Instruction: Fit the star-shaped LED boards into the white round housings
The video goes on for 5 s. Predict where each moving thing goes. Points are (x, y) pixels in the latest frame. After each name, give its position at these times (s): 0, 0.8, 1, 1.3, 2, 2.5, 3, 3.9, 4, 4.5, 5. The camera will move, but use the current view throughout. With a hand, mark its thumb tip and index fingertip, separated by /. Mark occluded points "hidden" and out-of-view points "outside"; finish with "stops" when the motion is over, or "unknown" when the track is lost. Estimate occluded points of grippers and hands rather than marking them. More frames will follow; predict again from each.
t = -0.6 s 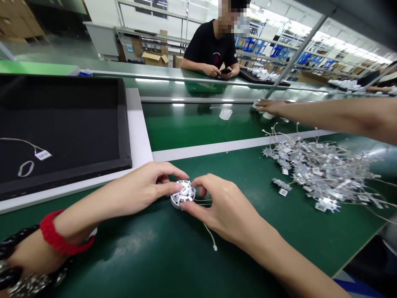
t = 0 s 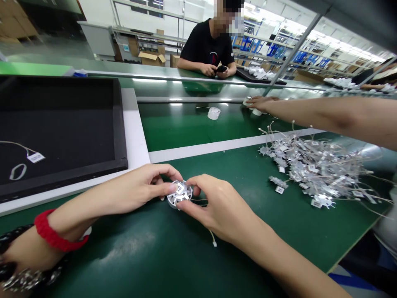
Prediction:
white round housing: (180, 195) (182, 198) (178, 197) (179, 193) (179, 187) (177, 189) (177, 189) (185, 163) (186, 146) (178, 125) (174, 98)
star-shaped LED board: (181, 191) (182, 197) (178, 194) (178, 186) (179, 182) (177, 186) (177, 187) (185, 158) (185, 142) (177, 122) (174, 95)
left hand: (190, 189)/(184, 188) (181, 211)/(196, 189) (183, 208)/(192, 193) (190, 206)/(191, 185) (188, 197)/(191, 182) (184, 201)/(187, 176) (178, 193)/(174, 193) (158, 159)/(162, 163) (158, 160)/(163, 165) (160, 169)/(162, 174) (162, 172)/(159, 174)
right hand: (179, 203)/(184, 194) (196, 203)/(197, 208) (198, 195)/(197, 203) (202, 187)/(198, 196) (202, 187)/(196, 194) (193, 197)/(192, 190) (191, 197)/(191, 201) (181, 172)/(184, 149) (182, 156)/(185, 136) (174, 126)/(178, 119) (170, 98)/(175, 95)

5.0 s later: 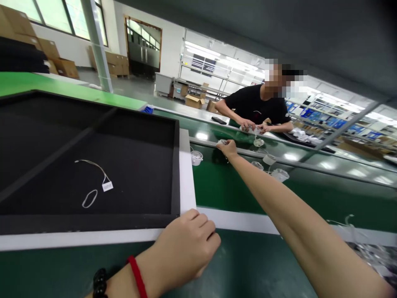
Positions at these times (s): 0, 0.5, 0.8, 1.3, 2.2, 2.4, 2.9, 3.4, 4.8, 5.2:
white round housing: (222, 145) (221, 136) (221, 136) hidden hidden hidden hidden hidden hidden hidden
star-shaped LED board: (222, 142) (220, 134) (220, 134) hidden hidden hidden hidden hidden hidden hidden
white round housing: (196, 157) (196, 157) (196, 157) (196, 157) (196, 157) (196, 157) (196, 157) (196, 157) (237, 170) outside
star-shaped LED board: (296, 189) (296, 189) (296, 189) (296, 189) (296, 189) (296, 189) (296, 189) (296, 189) (241, 180) outside
white round housing: (257, 166) (257, 166) (239, 165) (215, 141) hidden hidden hidden hidden hidden hidden
white round housing: (269, 159) hidden hidden hidden (209, 134) (208, 134) hidden hidden hidden hidden
white round housing: (280, 175) (280, 175) (280, 175) (280, 175) (280, 175) (280, 175) (239, 152) (222, 140) hidden hidden
left hand: (210, 242)/(208, 245) (210, 243)/(208, 246) (210, 241)/(208, 244) (210, 242)/(208, 245) (213, 244)/(207, 246) (211, 245)/(207, 246) (214, 244)/(207, 245) (213, 247)/(207, 246) (221, 243)/(225, 231) outside/(272, 265)
right hand: (218, 143)/(222, 141) (228, 155)/(230, 153) (236, 162)/(237, 159) (211, 138)/(215, 137) (208, 135)/(211, 132) (216, 139)/(218, 138) (232, 152)/(235, 151) (209, 140)/(212, 138) (235, 157)/(237, 161) outside

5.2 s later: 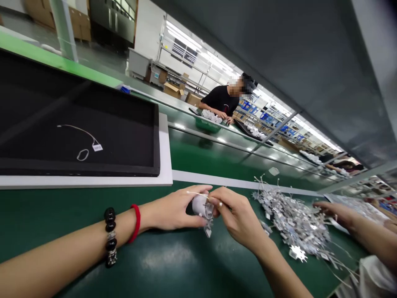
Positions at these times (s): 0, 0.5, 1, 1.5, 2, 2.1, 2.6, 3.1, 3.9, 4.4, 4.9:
white round housing: (200, 204) (195, 204) (195, 212) (200, 215) (202, 217) (201, 218) (201, 222) (194, 230) (202, 223) (199, 227) (199, 227)
star-shaped LED board: (208, 222) (225, 211) (249, 197) (250, 197) (246, 199) (244, 198) (244, 201) (244, 203) (223, 217) (220, 203) (221, 206)
left hand: (208, 225)/(212, 188) (200, 217)/(199, 200) (193, 224)/(204, 210) (203, 229)/(201, 207) (206, 227)/(206, 223) (205, 228)/(207, 223) (205, 227)/(212, 225) (197, 232)/(204, 231) (216, 243)/(232, 203) (220, 214)/(220, 192) (222, 215)/(222, 210)
right hand: (215, 197)/(209, 211) (232, 201)/(224, 203) (255, 187)/(246, 186) (256, 190)/(247, 188) (256, 194)/(246, 190) (255, 195)/(246, 191) (255, 196)/(245, 192) (254, 196)/(246, 193) (260, 209)/(251, 209) (244, 193)/(249, 180) (222, 209)/(225, 206)

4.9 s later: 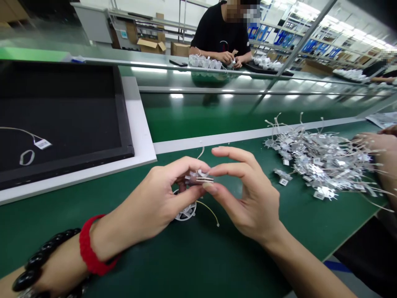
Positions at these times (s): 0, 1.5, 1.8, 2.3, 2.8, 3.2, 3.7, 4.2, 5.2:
star-shaped LED board: (197, 178) (197, 174) (198, 178) (195, 178) (183, 203) (183, 203) (182, 204) (182, 203) (181, 200)
left hand: (208, 186)/(209, 179) (213, 188)/(210, 170) (214, 181)/(213, 175) (206, 186)/(208, 180) (179, 223)/(184, 194) (177, 217)/(178, 205) (182, 218)/(181, 206) (179, 214)/(179, 208) (180, 208)/(176, 205)
right hand: (206, 180)/(206, 177) (207, 171)/(199, 178) (204, 179)/(198, 180) (202, 183)/(197, 187) (188, 199)/(191, 212) (187, 202)/(195, 207) (188, 201)/(196, 208) (193, 199)/(193, 202) (200, 190)/(202, 200)

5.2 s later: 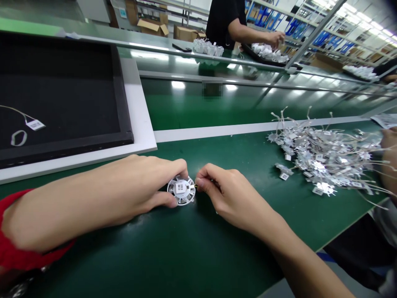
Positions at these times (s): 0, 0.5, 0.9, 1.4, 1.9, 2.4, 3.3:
white round housing: (181, 190) (182, 190) (183, 190) (183, 189) (192, 178) (191, 182) (207, 142)
star-shaped LED board: (181, 189) (184, 189) (190, 188) (188, 187) hidden hidden hidden
left hand: (180, 197)/(176, 193) (184, 211)/(190, 189) unknown
right hand: (201, 180)/(203, 190) (199, 183)/(201, 193) (198, 188)/(199, 198) (201, 190)/(197, 198) (208, 174)/(200, 182) (194, 190)/(188, 169) (210, 159)/(209, 145)

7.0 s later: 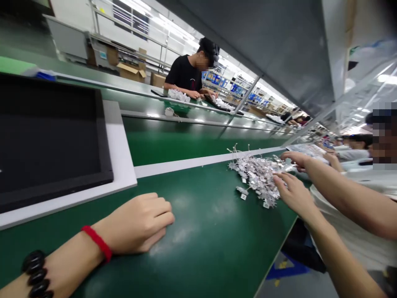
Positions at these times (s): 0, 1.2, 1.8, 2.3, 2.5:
right hand: (269, 173)/(270, 178) (270, 193)/(274, 184) (271, 200)/(269, 190) (279, 197)/(278, 192) (275, 193)/(274, 190)

